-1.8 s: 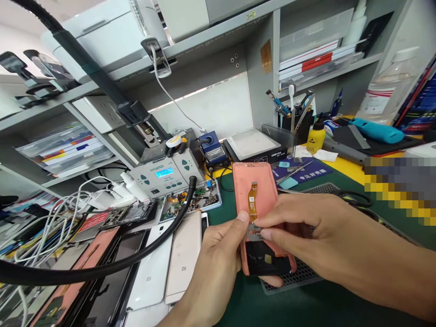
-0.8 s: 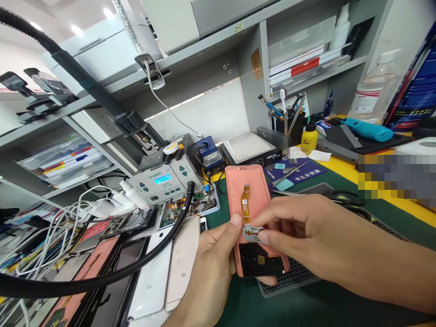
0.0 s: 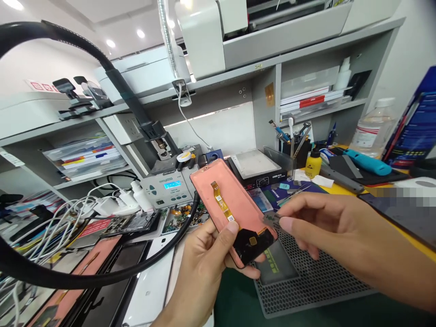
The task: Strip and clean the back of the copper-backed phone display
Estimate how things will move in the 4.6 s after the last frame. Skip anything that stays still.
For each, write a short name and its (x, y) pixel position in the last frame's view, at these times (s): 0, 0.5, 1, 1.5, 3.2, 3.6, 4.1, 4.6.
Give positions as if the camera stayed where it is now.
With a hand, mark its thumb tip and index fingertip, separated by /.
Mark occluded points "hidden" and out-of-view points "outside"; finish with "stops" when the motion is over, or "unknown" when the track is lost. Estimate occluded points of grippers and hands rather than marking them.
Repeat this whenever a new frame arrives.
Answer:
copper-backed phone display: (233, 211) (225, 208) (226, 210) (230, 215) (215, 211) (222, 212) (221, 214) (218, 216)
double-edged razor blade: (272, 220) (274, 218) (274, 221) (276, 221) (235, 290) (237, 286) (240, 286) (236, 283)
left hand: (243, 220)/(253, 225) (250, 226)/(250, 215) (245, 225)/(246, 223) (241, 222)/(246, 217) (226, 226)/(219, 226) (232, 226)/(224, 228) stops
right hand: (276, 225)/(278, 229) (274, 225)/(278, 223) (274, 228)/(280, 227) (275, 226)/(281, 224) (269, 317)/(245, 312) (274, 311)/(247, 307) (278, 317)/(248, 310) (278, 314)/(243, 306)

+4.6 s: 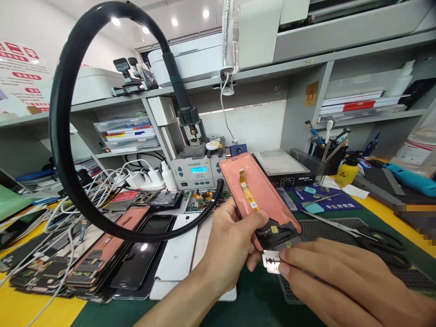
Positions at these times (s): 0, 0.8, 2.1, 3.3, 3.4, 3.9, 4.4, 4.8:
copper-backed phone display: (258, 201) (255, 200) (247, 198) (241, 199) (241, 199) (244, 202) (240, 203) (239, 203)
double-edged razor blade: (274, 262) (270, 257) (274, 245) (274, 255) (274, 255) (274, 254) (272, 252) (269, 252)
left hand: (273, 210)/(263, 213) (272, 207)/(263, 215) (266, 208)/(257, 213) (267, 209)/(257, 212) (267, 209)/(256, 214) (268, 210)/(261, 215) (267, 209)/(259, 213) (265, 214)/(259, 213)
right hand: (321, 293)/(281, 282) (308, 291)/(278, 274) (290, 250)/(279, 247) (292, 264)/(274, 254) (292, 263)/(273, 254) (300, 279)/(273, 259) (293, 275)/(269, 258) (286, 265)/(270, 257)

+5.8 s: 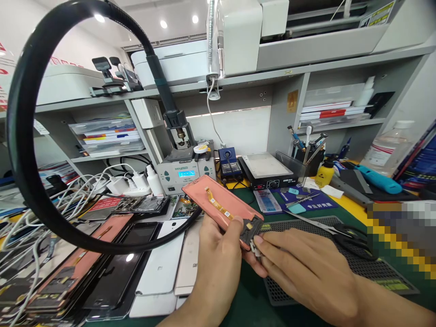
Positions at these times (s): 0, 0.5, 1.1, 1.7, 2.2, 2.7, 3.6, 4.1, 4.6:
copper-backed phone display: (223, 208) (222, 207) (224, 208) (221, 205) (216, 204) (218, 205) (218, 210) (232, 222) (236, 225)
double-edged razor blade: (255, 248) (258, 256) (257, 255) (278, 241) (291, 233) stops
metal tweezers: (302, 200) (302, 200) (302, 200) (302, 200) (302, 200) (304, 204) (311, 220) (298, 302) (290, 308)
left hand: (247, 215)/(243, 218) (248, 215)/(242, 215) (249, 214)/(243, 218) (244, 212)/(239, 215) (235, 216)/(238, 212) (235, 216)/(238, 210) (223, 192)/(242, 208) (231, 202)/(255, 217) (233, 204)/(259, 218)
right hand: (270, 260)/(255, 249) (267, 259)/(257, 256) (268, 257)/(259, 255) (277, 225)/(269, 229) (288, 219)/(286, 218) (293, 204)/(290, 195) (279, 226)/(283, 230) (284, 290)/(274, 294) (286, 289)/(274, 306)

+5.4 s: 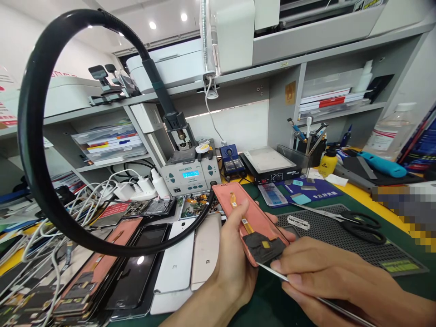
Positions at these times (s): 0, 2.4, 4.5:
copper-backed phone display: (248, 222) (242, 220) (232, 217)
metal tweezers: (313, 294) (299, 285) (316, 284)
left hand: (249, 201)/(271, 207) (239, 197)/(264, 213) (238, 194)/(253, 208)
right hand: (299, 275)/(291, 291) (298, 277)/(284, 283) (305, 275)/(290, 278)

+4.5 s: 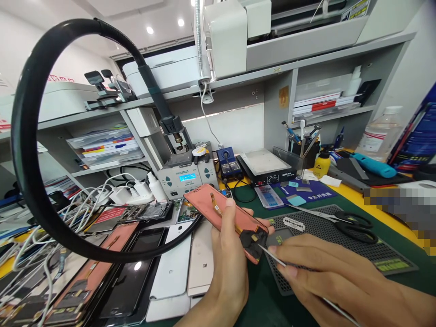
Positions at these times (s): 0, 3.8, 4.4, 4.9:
copper-backed phone display: (227, 220) (233, 211) (222, 211) (225, 208)
metal tweezers: (308, 284) (335, 279) (291, 309) (275, 312)
left hand: (233, 197)/(248, 211) (223, 190)/(261, 204) (217, 194)/(240, 206) unknown
right hand: (297, 277)/(283, 280) (282, 268)/(285, 269) (266, 262)/(250, 267) (269, 265)/(257, 282)

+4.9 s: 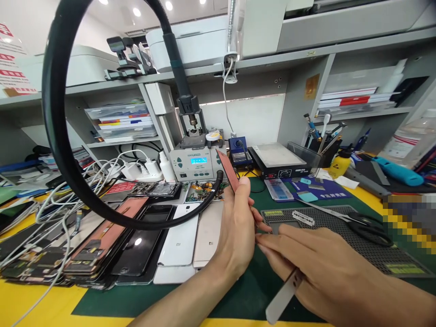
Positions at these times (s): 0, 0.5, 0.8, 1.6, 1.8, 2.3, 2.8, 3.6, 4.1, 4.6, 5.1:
copper-backed phone display: (240, 191) (243, 190) (246, 206) (257, 213) (260, 213) (264, 209) (268, 209) (268, 207) (266, 207) (267, 207) (270, 205)
metal tweezers: (286, 291) (290, 280) (310, 231) (313, 234) (318, 244) (330, 291) hidden hidden hidden hidden hidden
right hand: (284, 248)/(269, 263) (276, 245)/(275, 262) (269, 233)/(262, 232) (274, 231)/(258, 225) (278, 235)/(262, 232) (284, 258)/(263, 248) (282, 269)/(256, 255) (289, 271)/(259, 253) (290, 277)/(254, 257) (309, 278)/(259, 261) (299, 278)/(254, 264)

